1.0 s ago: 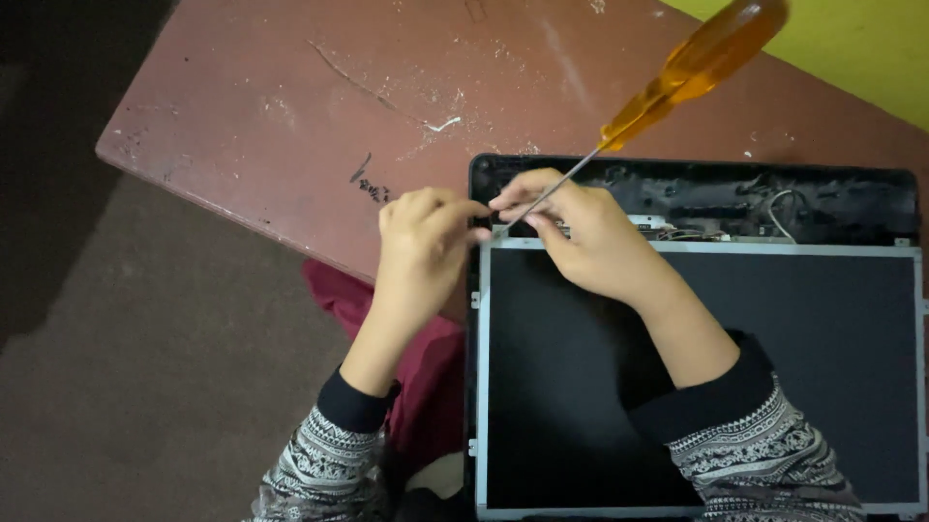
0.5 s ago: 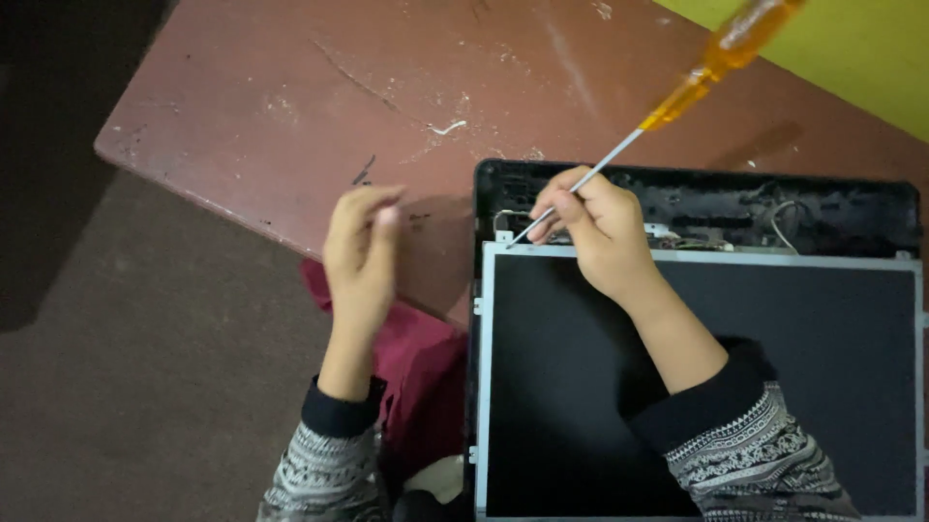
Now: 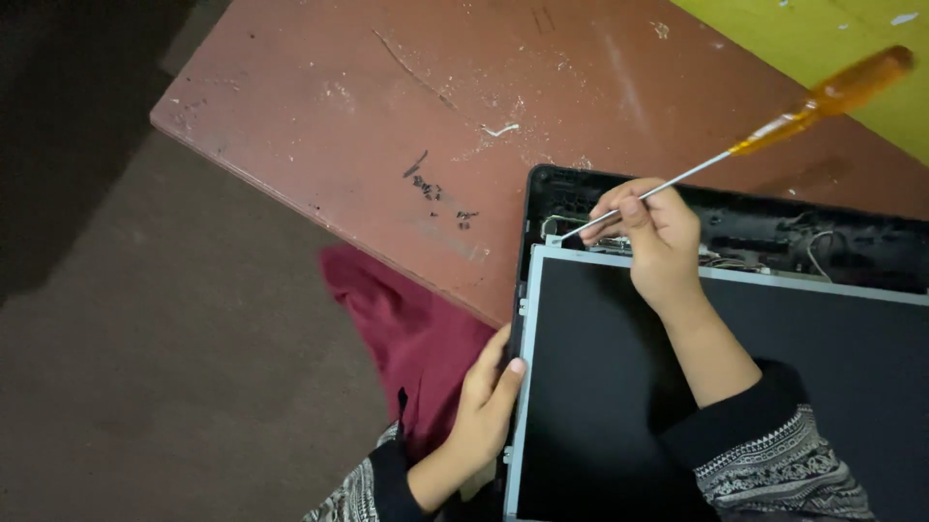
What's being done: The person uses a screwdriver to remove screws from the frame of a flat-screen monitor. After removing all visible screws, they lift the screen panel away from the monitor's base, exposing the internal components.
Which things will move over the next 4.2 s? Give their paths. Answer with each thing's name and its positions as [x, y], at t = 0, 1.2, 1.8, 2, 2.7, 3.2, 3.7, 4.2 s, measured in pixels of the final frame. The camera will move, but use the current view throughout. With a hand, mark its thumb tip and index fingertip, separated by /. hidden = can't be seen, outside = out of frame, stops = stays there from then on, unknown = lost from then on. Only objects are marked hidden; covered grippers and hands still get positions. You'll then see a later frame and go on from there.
orange-handled screwdriver: [762, 136] [834, 475] outside outside outside stops
silver-framed LCD screen panel: [733, 406] [719, 368] [797, 375] [800, 370] [808, 358] [881, 357] [790, 319] [908, 317]
black monitor casing with electronics: [726, 370] [681, 334] [716, 365] [716, 364] [718, 363] [761, 355] [762, 372] [762, 372]
left hand: [519, 360]/[520, 322] [542, 252]/[545, 204] outside/[707, 479] unknown
right hand: [625, 198]/[609, 206] [848, 387]/[827, 376] outside outside outside/[887, 508] [874, 472]/[908, 443] [710, 438]/[746, 394] outside

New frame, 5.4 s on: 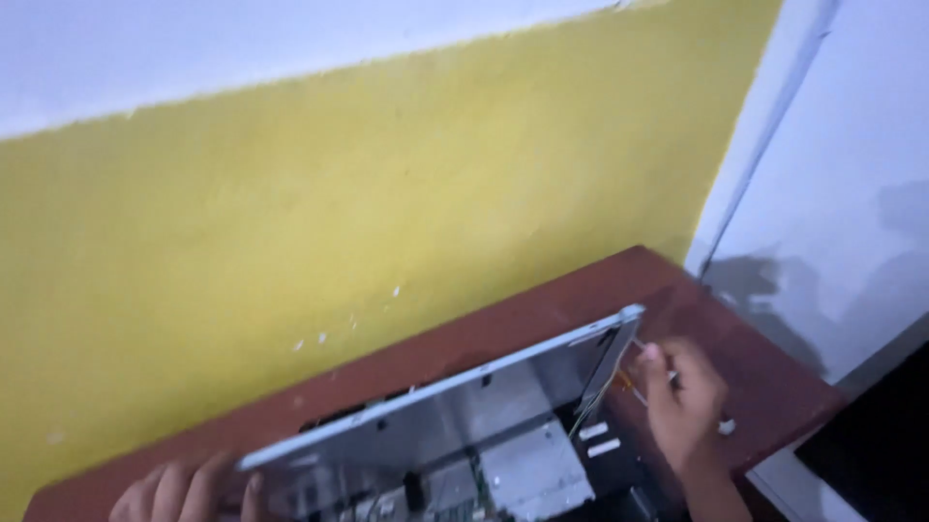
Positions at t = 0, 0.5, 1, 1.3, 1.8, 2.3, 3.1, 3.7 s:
silver-framed LCD screen panel: [457, 428] [450, 411] [443, 396] [438, 400] [451, 371] [453, 373] [434, 376] outside
right hand: [655, 349]/[646, 361] [616, 327]/[626, 356] [513, 470]/[550, 485] [537, 406]/[550, 394] [401, 456]/[377, 471] [371, 483]/[377, 487] [446, 466]/[384, 468] outside

